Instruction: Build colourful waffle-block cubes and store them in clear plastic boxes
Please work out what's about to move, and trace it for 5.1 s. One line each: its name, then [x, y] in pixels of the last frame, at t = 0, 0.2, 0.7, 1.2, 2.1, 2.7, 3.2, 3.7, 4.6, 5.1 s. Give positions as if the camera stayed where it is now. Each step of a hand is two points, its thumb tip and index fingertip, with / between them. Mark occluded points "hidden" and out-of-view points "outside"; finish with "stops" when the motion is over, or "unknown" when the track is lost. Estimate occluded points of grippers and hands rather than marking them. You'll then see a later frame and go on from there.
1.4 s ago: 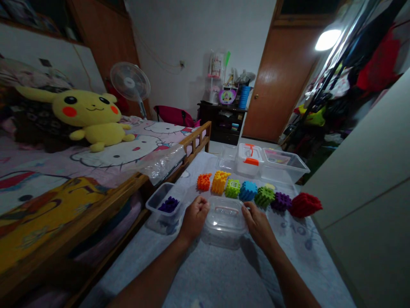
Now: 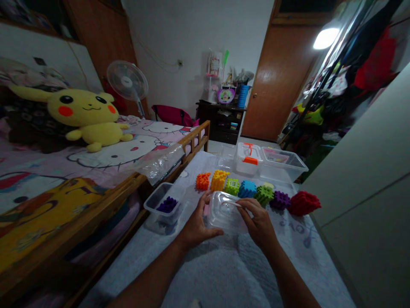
small clear plastic box with pink latches: [223, 224] [223, 219] [228, 220] [228, 221] [234, 223] stops
small clear plastic lid: [227, 210] [237, 201] [269, 218] [263, 222] [261, 218] stops
orange waffle-block stack: [202, 181] [202, 181] [202, 181] [202, 181] [205, 181] [205, 182] [205, 182] [205, 182] [215, 192] [236, 216]
left hand: [224, 234]/[209, 191] [222, 232]/[212, 194] [221, 231]/[219, 205] [221, 233]/[219, 209] [202, 186]/[209, 166] [202, 192]/[207, 179] [205, 191]/[207, 180] [206, 190]/[208, 180] [209, 201]/[218, 187] [228, 226]/[237, 212]
right hand: [239, 206]/[235, 207] [250, 202]/[246, 201] [281, 220]/[274, 218] [271, 229]/[267, 228] [268, 223]/[266, 217] [267, 224]/[265, 219] stops

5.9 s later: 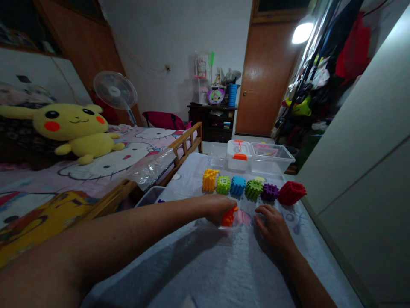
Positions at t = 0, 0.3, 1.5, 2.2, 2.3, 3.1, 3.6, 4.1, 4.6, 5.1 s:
small clear plastic box with pink latches: [223, 229] [223, 229] [223, 229] [223, 229] [223, 229] [223, 229] [223, 217] [219, 217] stops
left hand: [225, 228]/[231, 214] [223, 229]/[231, 215] [219, 211]/[229, 200] [225, 221]/[227, 210] [226, 223]/[227, 212] [220, 190]/[225, 187] [222, 228]/[203, 190] [219, 232]/[203, 194] [220, 230]/[207, 196] [219, 230]/[206, 196]
right hand: [257, 216]/[254, 214] [257, 217]/[253, 214] [240, 225]/[235, 213] [240, 226]/[235, 213] [240, 226]/[235, 213] [242, 226]/[236, 212] [251, 216]/[244, 213] [247, 222]/[242, 209] [245, 226]/[238, 211] [244, 220]/[237, 210]

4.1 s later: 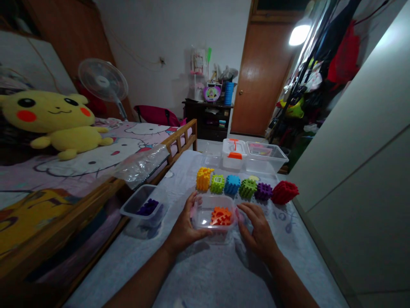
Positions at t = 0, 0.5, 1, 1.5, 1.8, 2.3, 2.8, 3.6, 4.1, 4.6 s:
small clear plastic box with pink latches: [213, 217] [213, 218] [212, 218] [200, 222] [197, 222] [199, 222] [200, 222] [209, 216] stops
small clear plastic lid: [248, 214] [248, 214] [248, 214] [248, 214] [248, 214] [248, 214] [248, 214] [248, 214] [251, 214] [233, 195]
orange waffle-block stack: [221, 216] [221, 216] [221, 216] [217, 221] [218, 221] [217, 221] [212, 221] [214, 217] stops
left hand: [212, 232]/[196, 193] [213, 230]/[200, 195] [212, 230]/[200, 195] [215, 237]/[203, 200] [217, 236]/[205, 201] [217, 236]/[205, 201] [216, 232]/[205, 200] [214, 231]/[201, 196] [212, 231]/[200, 195] [210, 232]/[196, 195]
right hand: [241, 222]/[236, 209] [239, 226]/[232, 210] [238, 220]/[232, 210] [228, 218]/[224, 216] [229, 220]/[224, 216] [229, 224]/[225, 220] [222, 224]/[220, 222] [266, 242]/[259, 207] [262, 220]/[259, 219] [249, 203]/[243, 200]

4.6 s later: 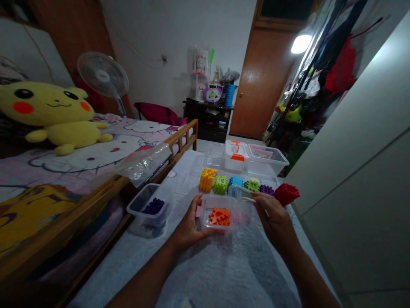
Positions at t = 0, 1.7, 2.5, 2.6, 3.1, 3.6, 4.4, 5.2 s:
small clear plastic box with pink latches: [217, 216] [217, 221] [220, 219] [220, 219] [220, 220] [221, 221] [211, 220] [205, 211]
small clear plastic lid: [247, 196] [220, 210] [221, 210] [221, 210] [220, 210] [222, 213] [212, 212] [206, 203]
orange waffle-block stack: [220, 216] [220, 216] [220, 216] [220, 216] [220, 216] [221, 218] [211, 216] [205, 210]
left hand: [216, 232]/[202, 195] [205, 212]/[201, 200] [204, 213]/[203, 201] [204, 214]/[201, 199] [204, 212]/[198, 195] [209, 208]/[204, 209] [196, 215]/[191, 216] [209, 222]/[199, 191]
right hand: [256, 205]/[249, 202] [240, 209]/[241, 204] [238, 213]/[235, 205] [238, 214]/[236, 206] [239, 212]/[235, 204] [241, 209]/[236, 205] [234, 213]/[229, 206] [225, 211]/[222, 198]

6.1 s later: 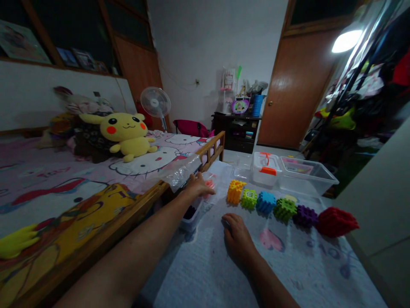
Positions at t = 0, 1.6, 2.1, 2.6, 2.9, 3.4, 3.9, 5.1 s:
large clear plastic box: [243, 169] hidden [239, 165] [241, 153] [256, 155] [272, 254] [271, 256] [279, 261]
large clear plastic lid: hidden hidden hidden [240, 148] [254, 150] [269, 242] [266, 243] [225, 236]
right hand: [228, 229]/[220, 221] [260, 184]/[251, 178] [252, 181]/[244, 171] [251, 172]/[244, 163] [276, 178]/[274, 167] [313, 232]/[306, 230] [301, 247]/[295, 237] [306, 248]/[297, 231]

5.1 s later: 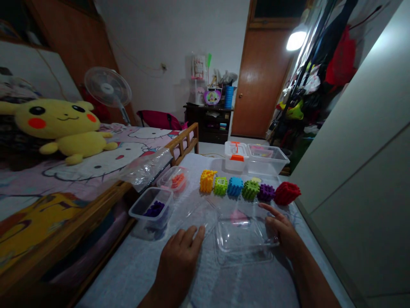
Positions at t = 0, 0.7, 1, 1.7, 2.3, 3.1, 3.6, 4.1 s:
large clear plastic box: [245, 234] [239, 228] [238, 229] [238, 229] [236, 229] [237, 228] [241, 231] [241, 231]
yellow waffle-block stack: [208, 179] [208, 179] [208, 179] [210, 180] [209, 178] [211, 172] [249, 217] [253, 224]
left hand: [187, 243]/[203, 229] [194, 256]/[202, 245] [204, 203]/[205, 181] [206, 190]/[214, 171] [205, 185]/[210, 175] [208, 181]/[212, 171] [243, 228]/[247, 214] [250, 236]/[253, 217]

